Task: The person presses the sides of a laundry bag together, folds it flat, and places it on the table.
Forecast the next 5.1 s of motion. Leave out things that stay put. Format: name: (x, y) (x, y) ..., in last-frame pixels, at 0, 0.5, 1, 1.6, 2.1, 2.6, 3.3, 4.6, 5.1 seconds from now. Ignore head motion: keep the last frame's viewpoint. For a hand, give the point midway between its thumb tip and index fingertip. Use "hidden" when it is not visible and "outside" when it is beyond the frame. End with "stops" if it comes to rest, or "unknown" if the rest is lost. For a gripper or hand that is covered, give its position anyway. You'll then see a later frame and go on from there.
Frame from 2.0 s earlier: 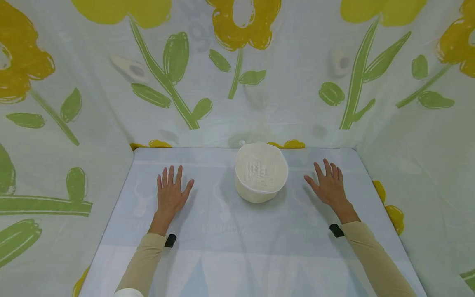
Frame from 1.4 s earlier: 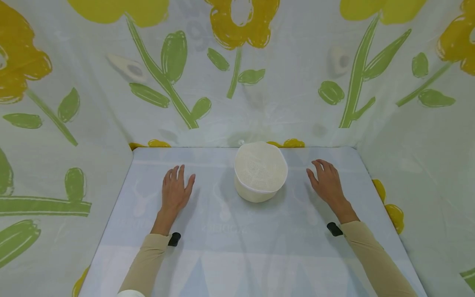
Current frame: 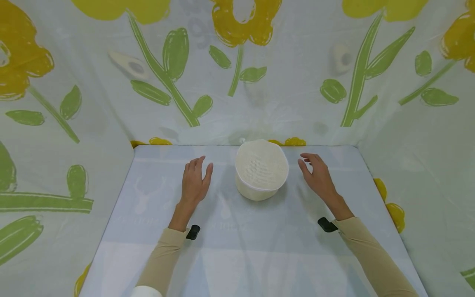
white round mesh laundry bag: (262, 169) (262, 169) (262, 169) (262, 169) (260, 170) (261, 171) (259, 177) (257, 192) (258, 195)
left hand: (206, 162) (215, 161) (224, 160) (234, 162) (236, 163) (236, 166) (233, 172) (230, 185) (231, 187)
right hand: (299, 159) (294, 158) (289, 157) (284, 159) (282, 161) (283, 163) (282, 167) (282, 182) (281, 184)

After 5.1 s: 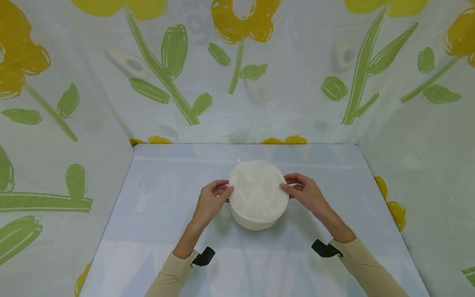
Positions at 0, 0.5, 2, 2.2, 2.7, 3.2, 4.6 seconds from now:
left hand: (231, 186) (232, 187) (231, 190) (232, 191) (231, 193) stops
right hand: (281, 182) (281, 184) (278, 188) (277, 188) (276, 190) stops

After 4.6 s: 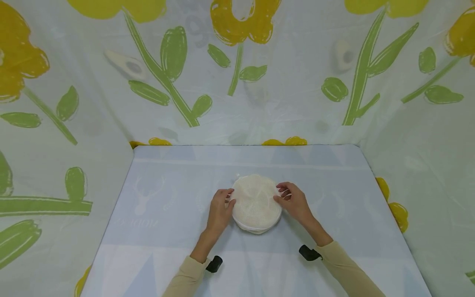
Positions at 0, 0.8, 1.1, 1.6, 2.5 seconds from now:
left hand: (233, 197) (245, 205) stops
right hand: (274, 194) (263, 205) stops

